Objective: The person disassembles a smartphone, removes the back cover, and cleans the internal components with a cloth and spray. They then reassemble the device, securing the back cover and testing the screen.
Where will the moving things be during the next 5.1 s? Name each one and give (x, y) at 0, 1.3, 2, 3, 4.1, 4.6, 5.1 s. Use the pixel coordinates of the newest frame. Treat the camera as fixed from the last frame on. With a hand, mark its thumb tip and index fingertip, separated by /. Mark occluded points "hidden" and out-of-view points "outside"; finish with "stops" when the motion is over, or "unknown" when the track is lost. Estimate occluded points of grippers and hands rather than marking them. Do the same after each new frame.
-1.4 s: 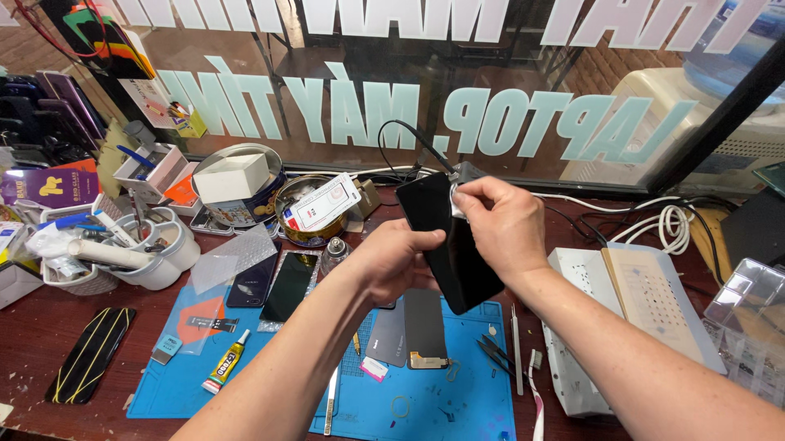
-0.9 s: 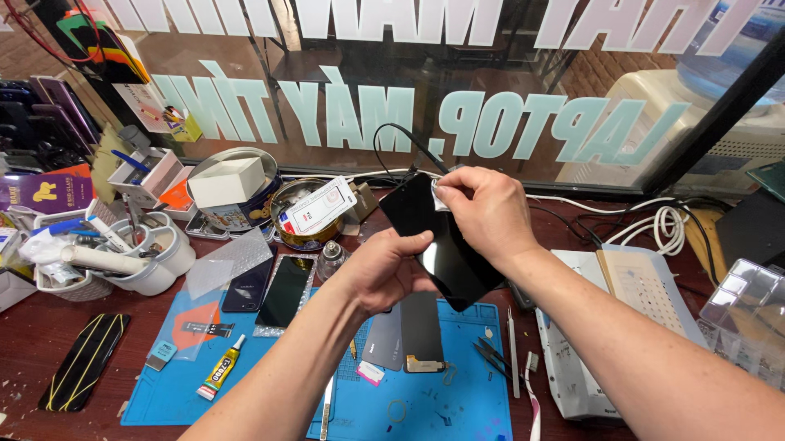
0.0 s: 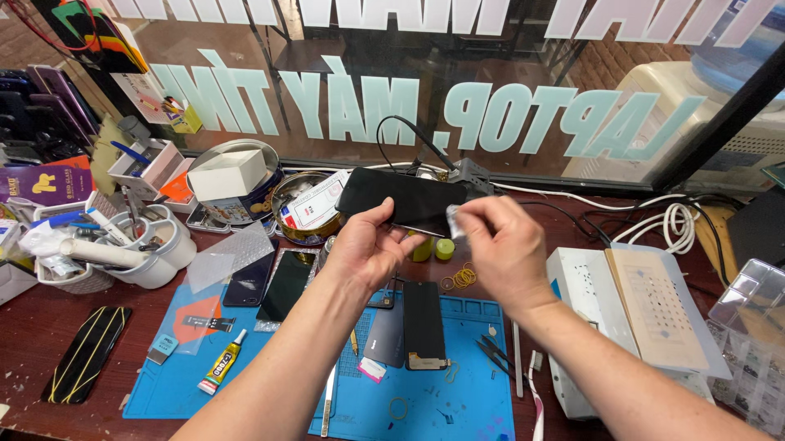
black smartphone: (402, 202) (361, 232) (354, 259) (500, 266) (667, 309) (675, 313) (684, 320)
small white cleaning cloth: (455, 220) (512, 301) hidden hidden (501, 307) stops
left hand: (389, 199)/(404, 197) (363, 230)/(371, 231) (338, 225)/(364, 234) (472, 240)/(489, 242) (645, 317)/(636, 321) (634, 321)/(626, 318) (579, 279)/(563, 303)
right hand: (466, 212)/(468, 211) (515, 296)/(511, 293) (465, 296)/(461, 300) (514, 252)/(503, 252) (670, 305)/(668, 295) (666, 307)/(666, 295) (610, 272)/(614, 283)

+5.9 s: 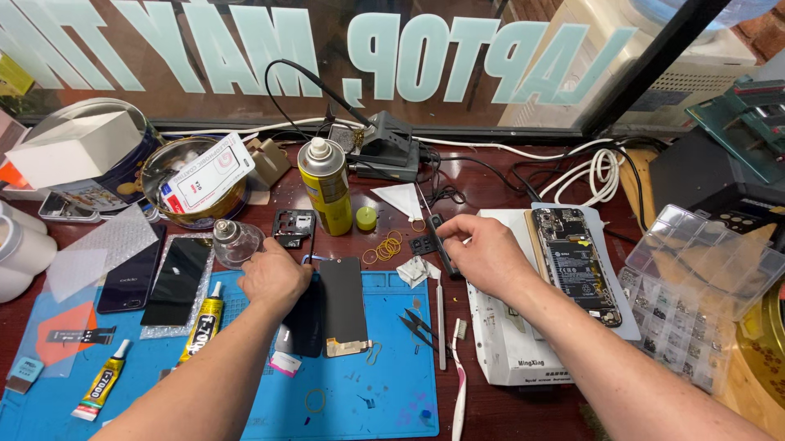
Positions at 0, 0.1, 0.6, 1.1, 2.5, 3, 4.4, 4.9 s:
black plastic inner back cover frame: (292, 243) (291, 244) (296, 271) (568, 235) (570, 254) (570, 257) (521, 217) (507, 229)
left hand: (314, 268)/(272, 252) (314, 267)/(269, 252) (321, 293)/(265, 290) (584, 293)/(506, 246) (547, 271)/(531, 251) (543, 278)/(529, 250) (497, 224)/(477, 198) (478, 242)/(464, 218)
right hand: (448, 244)/(440, 239) (450, 243)/(442, 238) (478, 243)/(466, 233) (560, 232)/(566, 199) (572, 245)/(570, 222) (573, 251)/(572, 230) (603, 303)/(589, 280) (604, 316)/(584, 250)

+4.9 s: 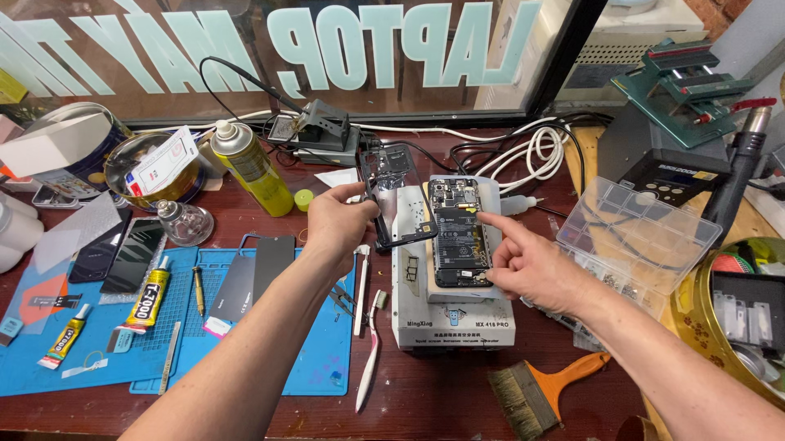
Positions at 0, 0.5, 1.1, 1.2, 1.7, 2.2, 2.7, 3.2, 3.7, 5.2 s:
black plastic inner back cover frame: (397, 196) (397, 203) (394, 208) (395, 207) (455, 226) stops
left hand: (375, 210)/(371, 190) (376, 217)/(371, 194) (372, 223)/(370, 198) (374, 222)/(371, 199) (430, 246)/(425, 215) (433, 248)/(427, 219) (431, 244)/(430, 220) (431, 245)/(428, 218) (431, 242)/(429, 216) (424, 212)/(416, 203)
right hand: (488, 276)/(481, 215) (482, 246)/(482, 208) (467, 219)/(456, 205) (467, 218)/(455, 207) (477, 208)/(483, 197) (479, 224)/(481, 203) (463, 223)/(457, 197) (450, 223)/(441, 208) (455, 216)/(450, 191) (476, 230)/(492, 204)

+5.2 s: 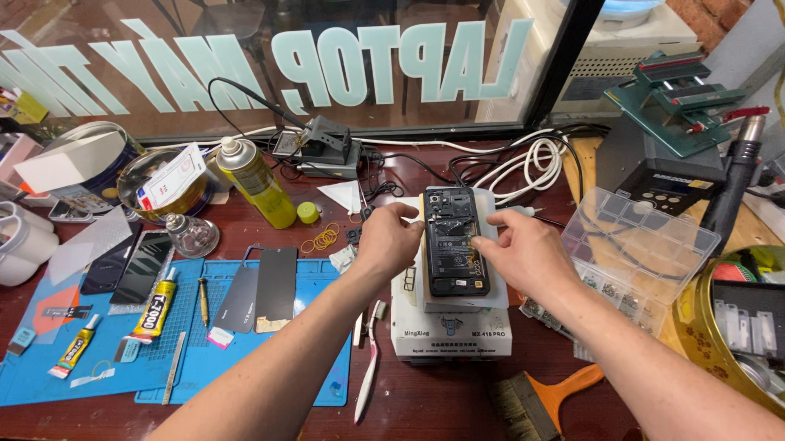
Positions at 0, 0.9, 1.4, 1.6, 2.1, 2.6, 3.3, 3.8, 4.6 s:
black smartphone: (455, 241) (453, 239) (453, 240) (453, 240) (451, 236) (443, 232) (393, 237) (412, 183) (440, 188)
left hand: (422, 224)/(415, 216) (424, 223)/(432, 218) (450, 211)/(434, 222) (451, 211)/(438, 224) (457, 201)/(427, 224) (451, 189)/(419, 209) (402, 206)/(411, 213) (413, 155)/(423, 144) (418, 123)/(434, 109)
right hand: (473, 241)/(489, 216) (463, 235)/(467, 231) (465, 238)/(470, 232) (464, 236)/(468, 230) (463, 227)/(468, 224) (444, 218)/(440, 219) (421, 217)/(427, 245) (445, 125)/(426, 105) (464, 121)/(450, 112)

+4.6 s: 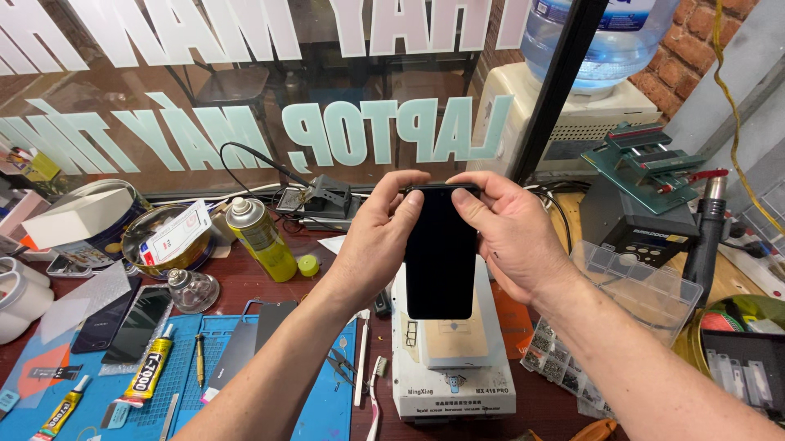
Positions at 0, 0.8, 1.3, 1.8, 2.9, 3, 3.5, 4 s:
black smartphone: (440, 251) (467, 259) (474, 259) (434, 252) (457, 217) (464, 209) (439, 228) (443, 245)
left hand: (420, 194)/(432, 181) (454, 192)/(458, 191) (460, 200)/(467, 194) (411, 197)/(425, 187) (421, 261)/(433, 255) (422, 247)/(432, 244) (427, 239)/(422, 225) (422, 230)/(425, 211)
right hand: (460, 193)/(447, 184) (486, 194)/(469, 186) (498, 202)/(478, 187) (464, 188)/(443, 179) (518, 174)/(512, 155) (533, 170)/(523, 153) (456, 243)/(443, 219) (451, 223)/(445, 203)

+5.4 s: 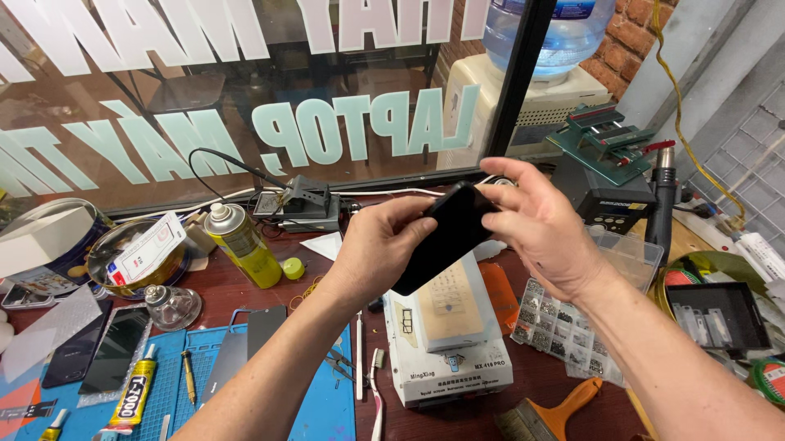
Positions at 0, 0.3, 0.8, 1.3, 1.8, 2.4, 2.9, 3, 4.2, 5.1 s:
black smartphone: (443, 238) (451, 245) (450, 242) (432, 240) (413, 253) (410, 256) (428, 259) (422, 258) (437, 260) (433, 275)
left hand: (432, 223)/(439, 204) (442, 238)/(443, 223) (434, 223)/(434, 214) (403, 227)/(402, 215) (403, 246)/(405, 237) (388, 235)/(398, 228) (388, 222)/(396, 217) (393, 226)/(399, 219) (437, 253)/(439, 244) (421, 271)/(419, 262)
right hand: (482, 216)/(479, 166) (467, 235)/(458, 218) (485, 223)/(476, 210) (460, 232)/(451, 218) (427, 247)/(419, 236) (412, 254)/(406, 224) (419, 243)/(422, 216) (413, 247)/(416, 196) (451, 248)/(445, 236) (459, 276)/(452, 240)

